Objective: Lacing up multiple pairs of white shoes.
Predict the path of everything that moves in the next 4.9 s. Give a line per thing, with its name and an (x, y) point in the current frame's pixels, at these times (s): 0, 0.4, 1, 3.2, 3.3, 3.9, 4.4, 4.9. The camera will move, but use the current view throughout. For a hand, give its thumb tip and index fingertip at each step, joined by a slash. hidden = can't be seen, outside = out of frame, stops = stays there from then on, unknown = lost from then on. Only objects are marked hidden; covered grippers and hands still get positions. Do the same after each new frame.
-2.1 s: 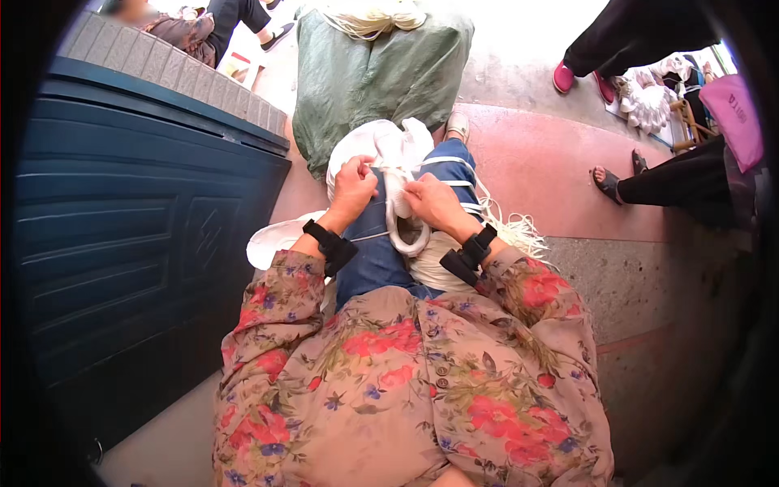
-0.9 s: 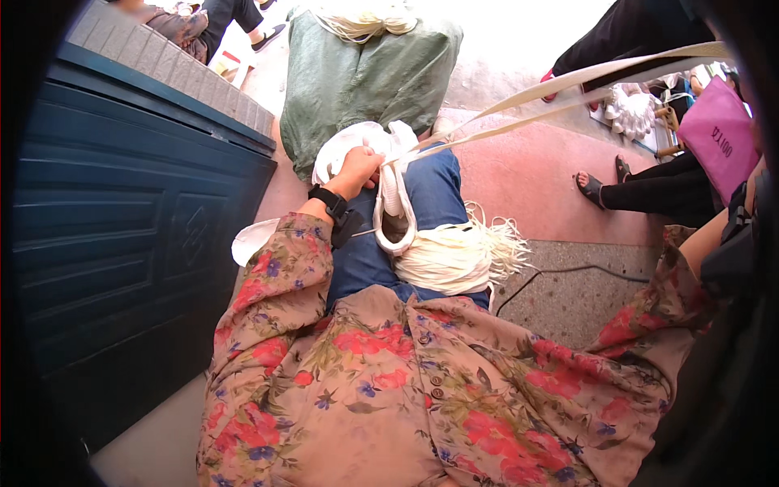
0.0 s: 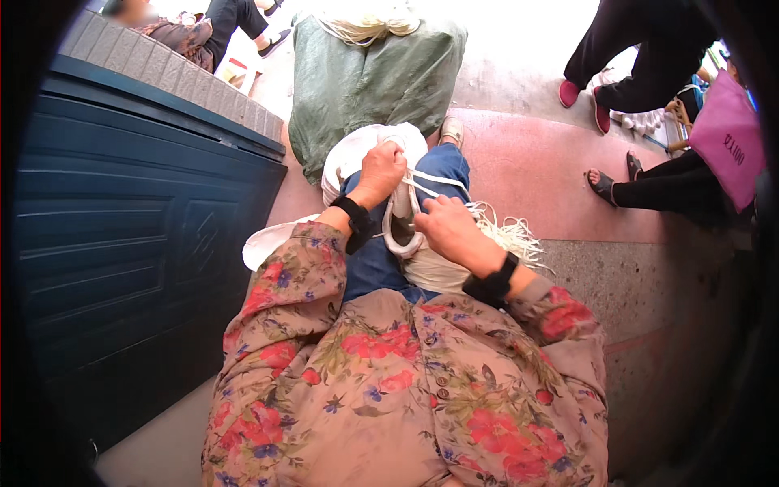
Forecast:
flat cream shoelace: (432, 181) (443, 183) (438, 184) (566, 101) (576, 130) (553, 98) (527, 79) (479, 95)
left hand: (401, 155)/(401, 151) (408, 175)/(409, 169) (400, 167)/(405, 159) (407, 158)/(393, 155) (410, 162)/(397, 161) (409, 221)/(396, 193) (422, 184)/(424, 158) (383, 151)/(387, 152)

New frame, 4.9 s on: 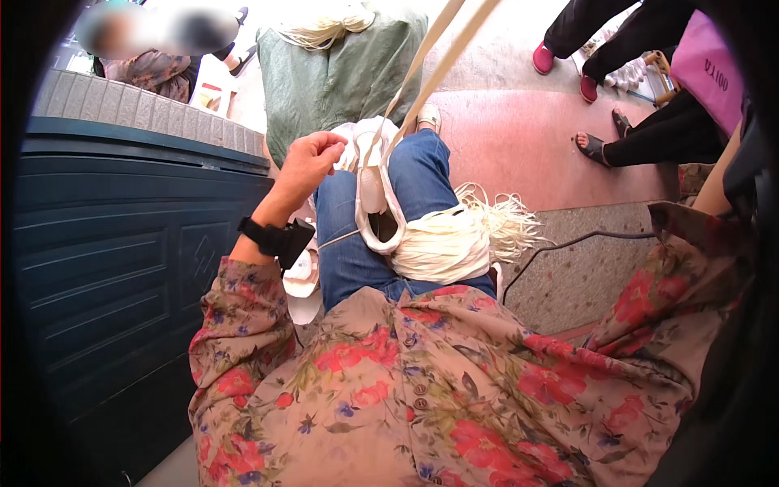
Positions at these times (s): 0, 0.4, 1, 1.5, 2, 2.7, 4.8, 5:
flat cream shoelace: (425, 73) outside (294, 92) (301, 130) (437, 134) (396, 170) (477, 70) (422, 97)
left hand: (345, 148)/(350, 149) (362, 73)/(368, 64) (261, 2)/(319, 7) (269, 12)/(320, 30) (333, 147)/(334, 145) (365, 168)/(362, 166) (387, 178)/(387, 165) (287, 129)/(302, 124)

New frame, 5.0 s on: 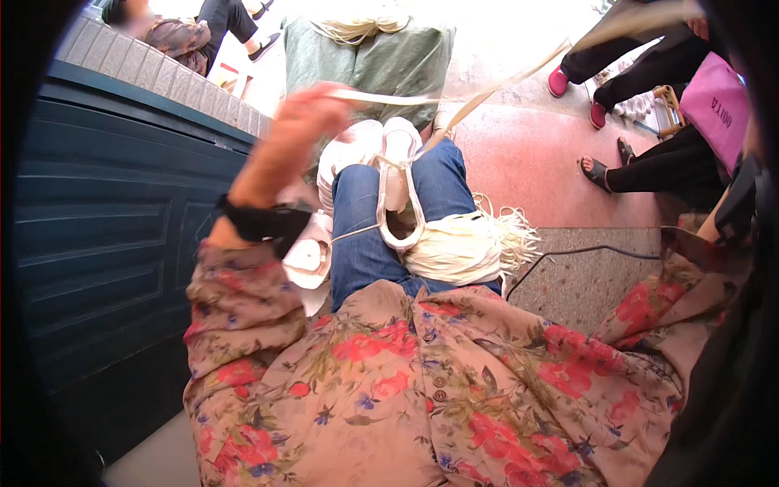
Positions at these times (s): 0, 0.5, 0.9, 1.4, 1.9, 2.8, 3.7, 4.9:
flat cream shoelace: (469, 103) (399, 169) (403, 169) (400, 170) (402, 169) (429, 153) (463, 170) (385, 167)
left hand: (334, 112)/(349, 110) (242, 157)/(252, 162) (401, 177)/(404, 181) (398, 178)/(405, 182) (386, 162)/(385, 164) (409, 143)/(404, 144) (340, 113)/(348, 114) (373, 170)/(375, 173)
right hand: (730, 100)/(726, 89) (521, 156)/(515, 154) (420, 178)/(422, 180) (421, 177)/(420, 178) (407, 180)/(420, 177) (402, 184)/(404, 181) (700, 162)/(694, 173) (389, 193)/(391, 175)

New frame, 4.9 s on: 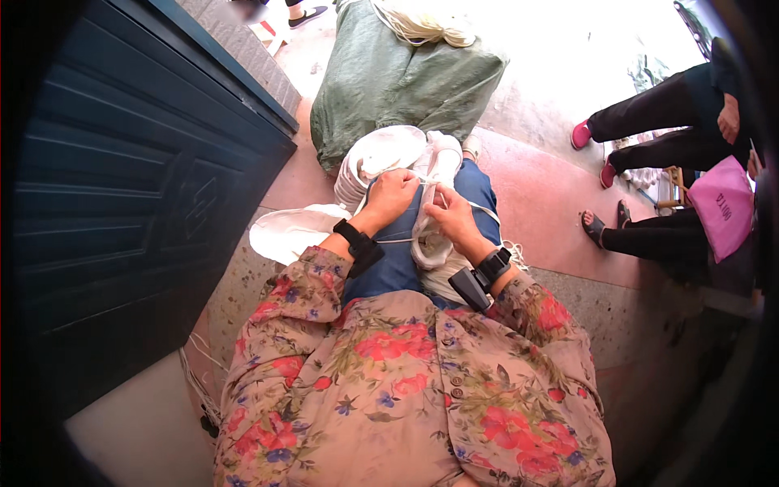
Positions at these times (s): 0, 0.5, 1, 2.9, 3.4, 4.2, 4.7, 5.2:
flat cream shoelace: (427, 180) (475, 207) (478, 208) (617, 200) (616, 197) (401, 191) (430, 191) (425, 188)
left hand: (416, 181)/(415, 183) (425, 185)/(418, 186) (424, 186)/(422, 186) (449, 211)/(456, 202) (475, 231)/(485, 216) (149, 154)/(162, 155) (354, 177)/(358, 182) (408, 198)/(406, 201)

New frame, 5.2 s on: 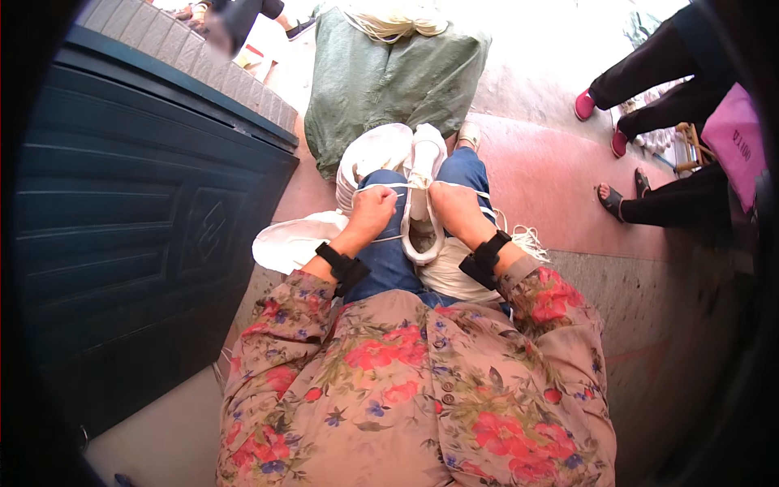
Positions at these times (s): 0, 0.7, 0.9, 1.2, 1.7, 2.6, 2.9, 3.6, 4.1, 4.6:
white shoe upper: (421, 195) (422, 192) (422, 192) (424, 192) (426, 188) (435, 186) (427, 191) stops
flat cream shoelace: (411, 184) (421, 182) (423, 184) (426, 186) (452, 184) (482, 183) (574, 192) (583, 221) (433, 191) (444, 189)
left hand: (394, 196)/(395, 199) (414, 188)/(407, 190) (417, 197)/(407, 197) (411, 199)/(408, 193) (425, 188)/(422, 186) (452, 191)/(454, 184) (451, 205)/(458, 192) (449, 174)/(454, 177) (399, 180)/(403, 177) (403, 192)/(404, 185)
right hand: (437, 199)/(439, 197) (438, 196)/(446, 199) (434, 202)/(447, 203) (443, 203)/(448, 202) (433, 206)/(438, 202) (437, 216)/(438, 211) (625, 204)/(628, 196) unknown

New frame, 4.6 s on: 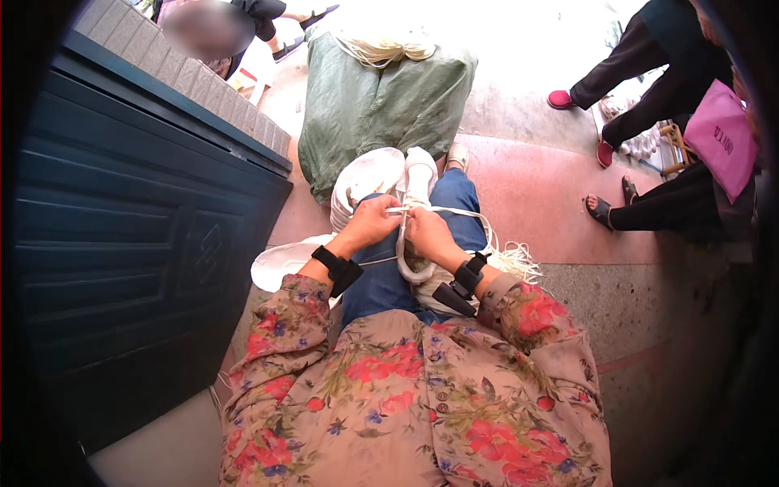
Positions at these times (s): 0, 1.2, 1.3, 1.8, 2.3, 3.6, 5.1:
flat cream shoelace: (436, 209) (530, 208) (529, 210) (540, 209) (522, 202) (445, 219) (453, 223)
left hand: (397, 214)/(398, 208) (395, 203)/(395, 201) (397, 203)/(398, 200) (423, 210)/(429, 214) (411, 203)/(410, 209) (402, 226)/(403, 229) (417, 229)/(416, 233)
right hand: (414, 221)/(410, 217) (688, 225)/(684, 226) (688, 226)/(683, 226) (693, 225)/(689, 219) (670, 201)/(663, 184) (419, 231)/(416, 231) (429, 249)/(428, 249)

